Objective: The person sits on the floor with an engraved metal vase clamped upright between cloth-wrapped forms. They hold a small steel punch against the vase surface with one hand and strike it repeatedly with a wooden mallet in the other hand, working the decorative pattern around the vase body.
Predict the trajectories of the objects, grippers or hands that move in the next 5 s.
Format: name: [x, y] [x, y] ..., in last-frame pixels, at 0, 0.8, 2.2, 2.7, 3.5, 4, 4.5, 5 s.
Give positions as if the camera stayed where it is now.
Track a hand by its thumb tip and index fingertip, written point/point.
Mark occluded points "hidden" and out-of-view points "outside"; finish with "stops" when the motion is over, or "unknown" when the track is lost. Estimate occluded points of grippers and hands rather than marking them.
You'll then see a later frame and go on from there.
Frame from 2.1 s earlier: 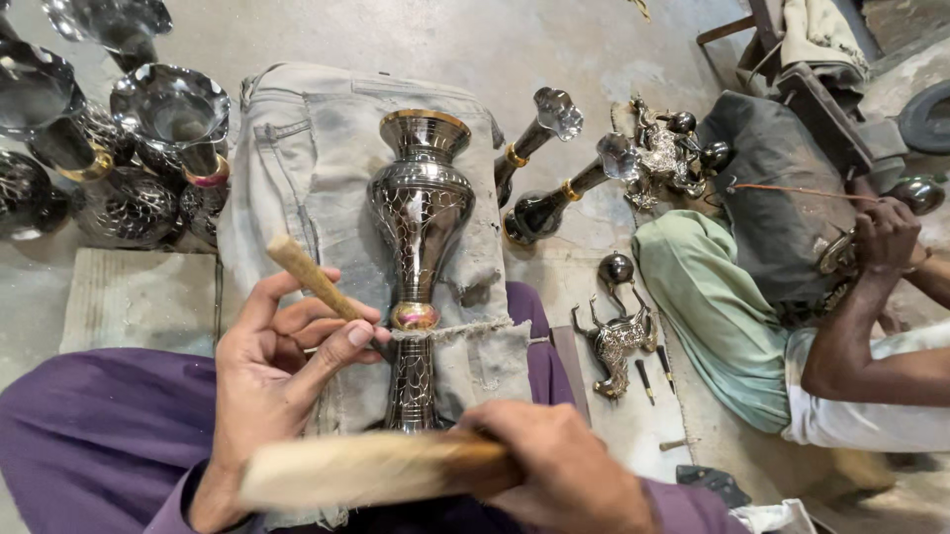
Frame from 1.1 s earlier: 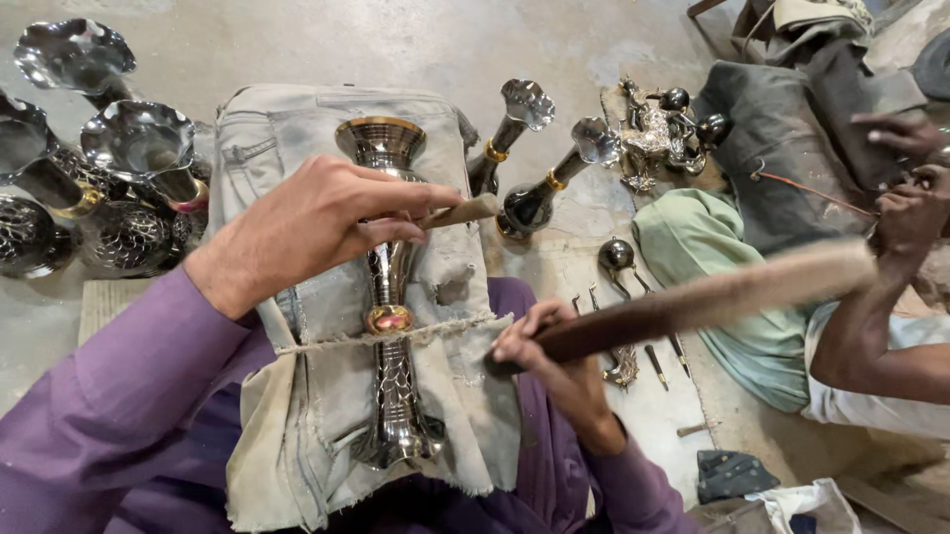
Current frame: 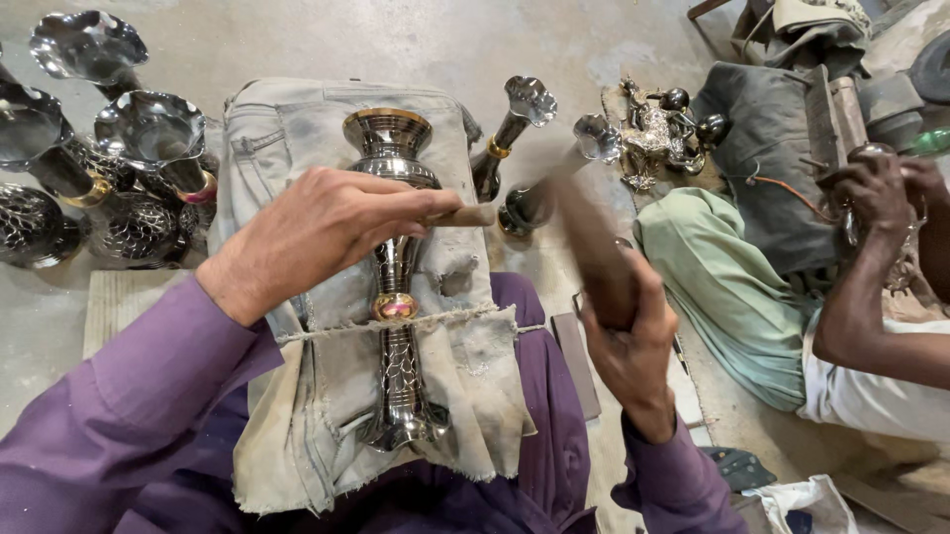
small wooden-handled steel punch: [448, 218] [396, 182] [453, 233] [326, 312] [308, 201] [371, 183] [372, 187] [364, 179]
flat wooden mallet: [586, 245] [542, 116] [570, 261] [370, 460] [627, 281] [518, 174] [528, 110] [523, 91]
left hand: [420, 227]/[460, 198] [394, 210]/[395, 154] [400, 229]/[443, 212] [368, 337]/[327, 296] [345, 243]/[304, 186] [390, 221]/[362, 159] [390, 220]/[361, 161] [388, 215]/[354, 164]
right hand: [587, 292]/[620, 248] [594, 228]/[602, 120] [573, 306]/[586, 286] [461, 463]/[445, 416] [500, 339]/[523, 316] [553, 242]/[558, 171] [591, 128]/[564, 49] [564, 80]/[486, 6]

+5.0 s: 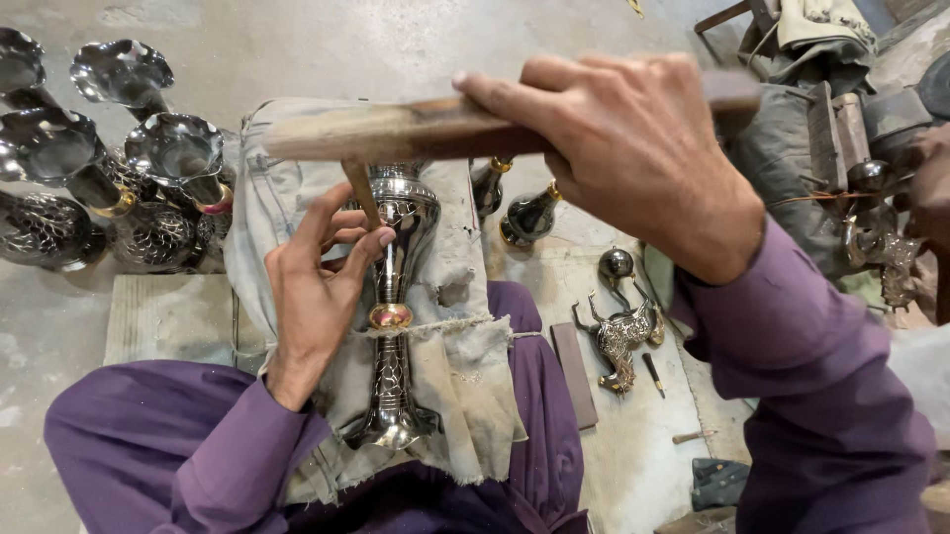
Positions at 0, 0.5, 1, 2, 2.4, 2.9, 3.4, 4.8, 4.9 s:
small wooden-handled steel punch: [365, 197] [349, 203] [372, 205] [429, 219] [453, 255] [354, 212] [355, 213] [446, 251] [442, 258]
flat wooden mallet: [505, 125] [517, 121] [540, 165] [560, 163] [634, 293] [494, 196] [473, 143] [606, 237] [536, 258]
left hand: [387, 231]/[356, 184] [380, 234]/[340, 190] [395, 233]/[364, 185] [419, 246]/[431, 197] [419, 261]/[460, 243] [382, 240]/[342, 188] [387, 241]/[345, 192] [422, 273]/[457, 238] [422, 276]/[459, 252]
right hand: [543, 114]/[469, 53] [559, 124]/[489, 60] [565, 168]/[518, 121] [579, 231]/[577, 173] [560, 271]/[576, 250] [562, 245]/[541, 184] [533, 147]/[479, 98] [568, 280]/[578, 238] [561, 283]/[576, 249]

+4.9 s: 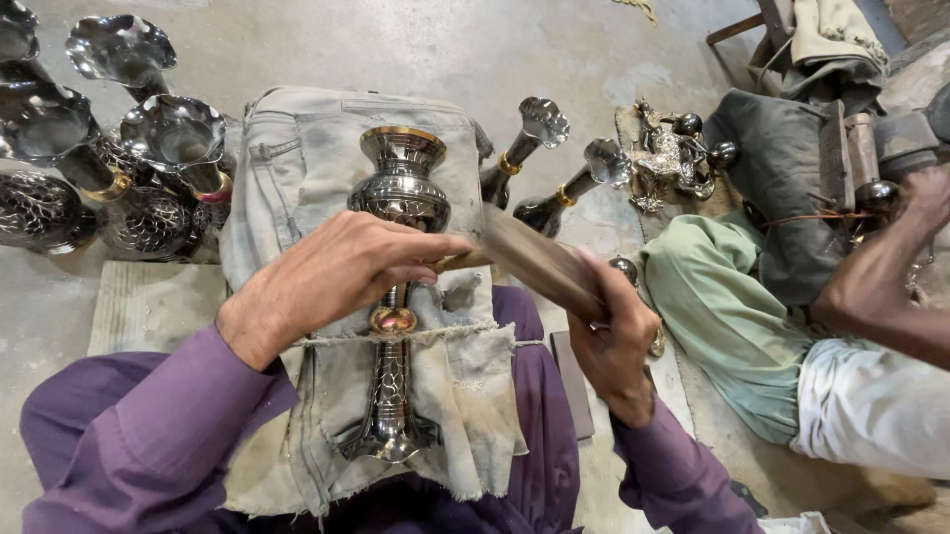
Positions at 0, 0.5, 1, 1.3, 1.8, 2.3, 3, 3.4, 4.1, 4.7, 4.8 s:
small wooden-handled steel punch: [453, 263] [391, 203] [395, 209] [380, 202] [364, 212] [364, 208] [373, 211] [371, 209] [370, 205] [375, 204] [378, 204]
flat wooden mallet: [549, 267] [540, 196] [527, 152] [514, 127] [513, 126] [475, 87] [519, 79] [558, 147] [662, 230] [543, 141] [518, 138]
left hand: [431, 281]/[471, 257] [401, 245]/[389, 182] [394, 243]/[386, 186] [392, 242]/[372, 188] [390, 248]/[359, 198] [385, 246]/[357, 187] [382, 246]/[370, 189] [382, 245]/[364, 189] [391, 242]/[361, 182] [396, 240]/[371, 185] [397, 239]/[372, 183]
right hand: [573, 294]/[592, 259] [573, 262]/[572, 201] [603, 160]/[573, 100] [569, 136]/[515, 77] [554, 126]/[489, 73] [568, 134]/[525, 39] [590, 142]/[547, 64] [594, 149]/[544, 98] [519, 315]/[548, 276] [552, 244]/[583, 163] [558, 222]/[587, 138]

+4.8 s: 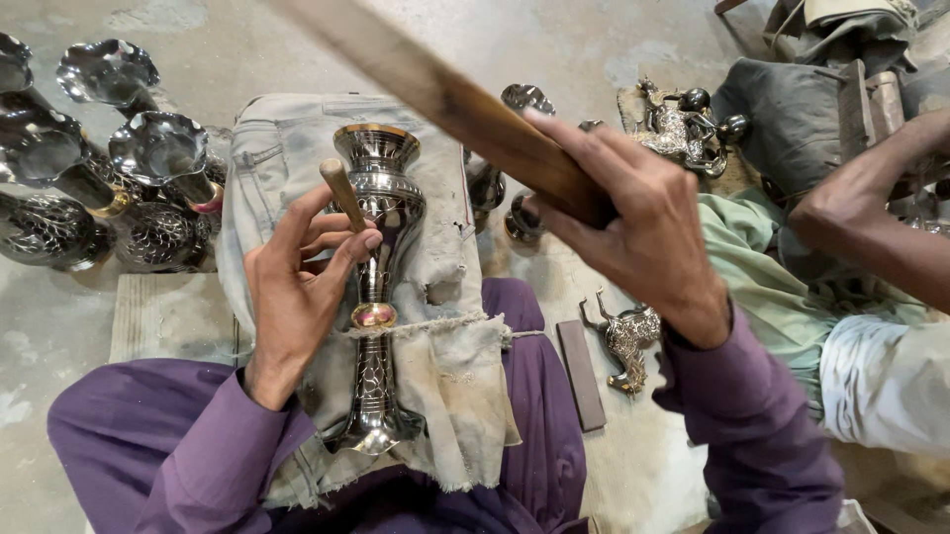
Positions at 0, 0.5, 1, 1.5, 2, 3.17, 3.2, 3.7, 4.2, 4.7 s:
small wooden-handled steel punch: [349, 200] [345, 209] [348, 224] [374, 219] [399, 213] [401, 212] [388, 206] [369, 210] [360, 211] [377, 218]
flat wooden mallet: [475, 122] [474, 146] [466, 167] [518, 186] [496, 114] [551, 237] [551, 231] [518, 89] [481, 128] [489, 151]
left hand: [371, 234]/[341, 180] [372, 237]/[335, 187] [376, 248]/[336, 206] [390, 246]/[362, 195] [393, 240]/[390, 193] [401, 244]/[405, 188] [392, 243]/[386, 188] [380, 244]/[361, 193] [377, 245]/[351, 198] [392, 249]/[367, 200]
right hand: [527, 205]/[543, 115] [532, 137]/[478, 81] [533, 160]/[489, 99] [568, 191]/[526, 144] [568, 211]/[549, 136] [553, 303]/[568, 249] [552, 297]/[570, 242] [564, 194]/[555, 114] [571, 197]/[527, 125] [570, 203]/[549, 127]

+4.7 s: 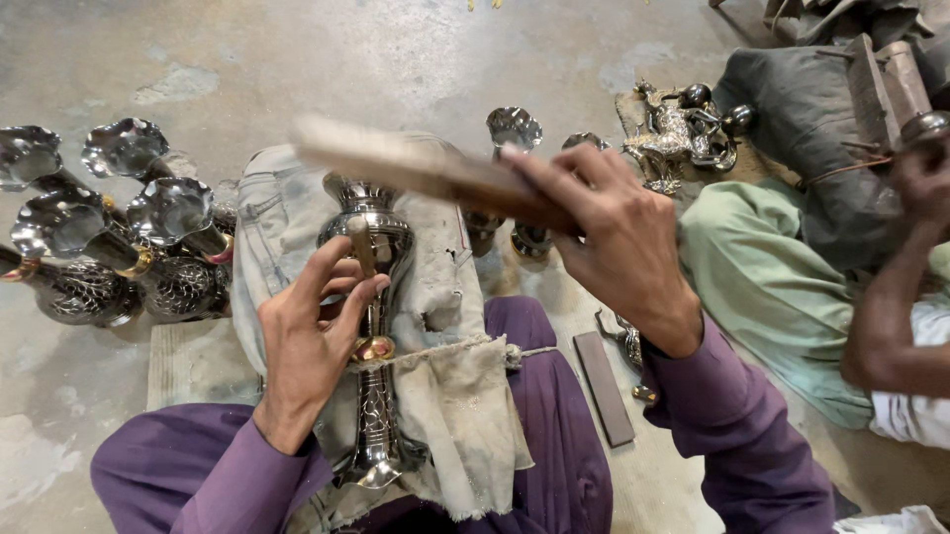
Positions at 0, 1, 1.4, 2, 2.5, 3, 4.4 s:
small wooden-handled steel punch: [364, 254] [432, 256] [441, 270] [443, 289] [321, 351] [300, 349] [334, 248]
flat wooden mallet: [460, 179] [553, 251] [550, 270] [520, 300] [354, 482] [454, 480] [455, 176]
left hand: [381, 282]/[352, 238] [415, 282]/[430, 235] [417, 292]/[442, 250] [415, 296]/[453, 268] [355, 371]/[323, 332] [336, 371]/[305, 335] [354, 278]/[328, 226]
right hand: [549, 220]/[513, 151] [546, 299]/[550, 249] [533, 326]/[548, 297] [528, 342]/[542, 310] [432, 493]/[414, 442] [396, 493]/[376, 488] [524, 204]/[479, 142]

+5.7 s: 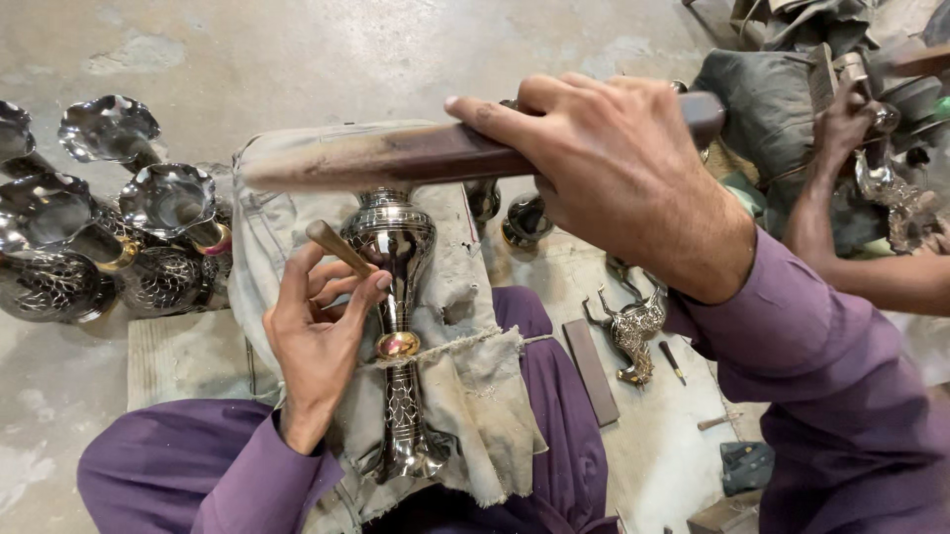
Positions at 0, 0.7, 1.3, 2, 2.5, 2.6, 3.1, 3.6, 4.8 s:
small wooden-handled steel punch: [346, 254] [356, 252] [397, 242] [454, 277] [447, 271] [450, 272] [457, 303] [460, 259] [460, 257]
flat wooden mallet: [482, 150] [400, 144] [476, 184] [507, 257] [508, 268] [495, 273] [591, 351] [539, 268] [554, 262]
left hand: [379, 276]/[335, 240] [386, 273]/[344, 229] [397, 270]/[385, 222] [422, 298]/[454, 256] [427, 295]/[449, 248] [427, 296]/[454, 252] [403, 288]/[466, 283] [435, 284]/[460, 242] [434, 277]/[455, 241]
right hand: [545, 143]/[464, 109] [519, 157]/[444, 107] [553, 200]/[528, 154] [554, 296]/[559, 269] [526, 324]/[540, 273] [526, 325]/[536, 271] [552, 326]/[562, 310] [535, 331]/[550, 294] [534, 321]/[551, 290]

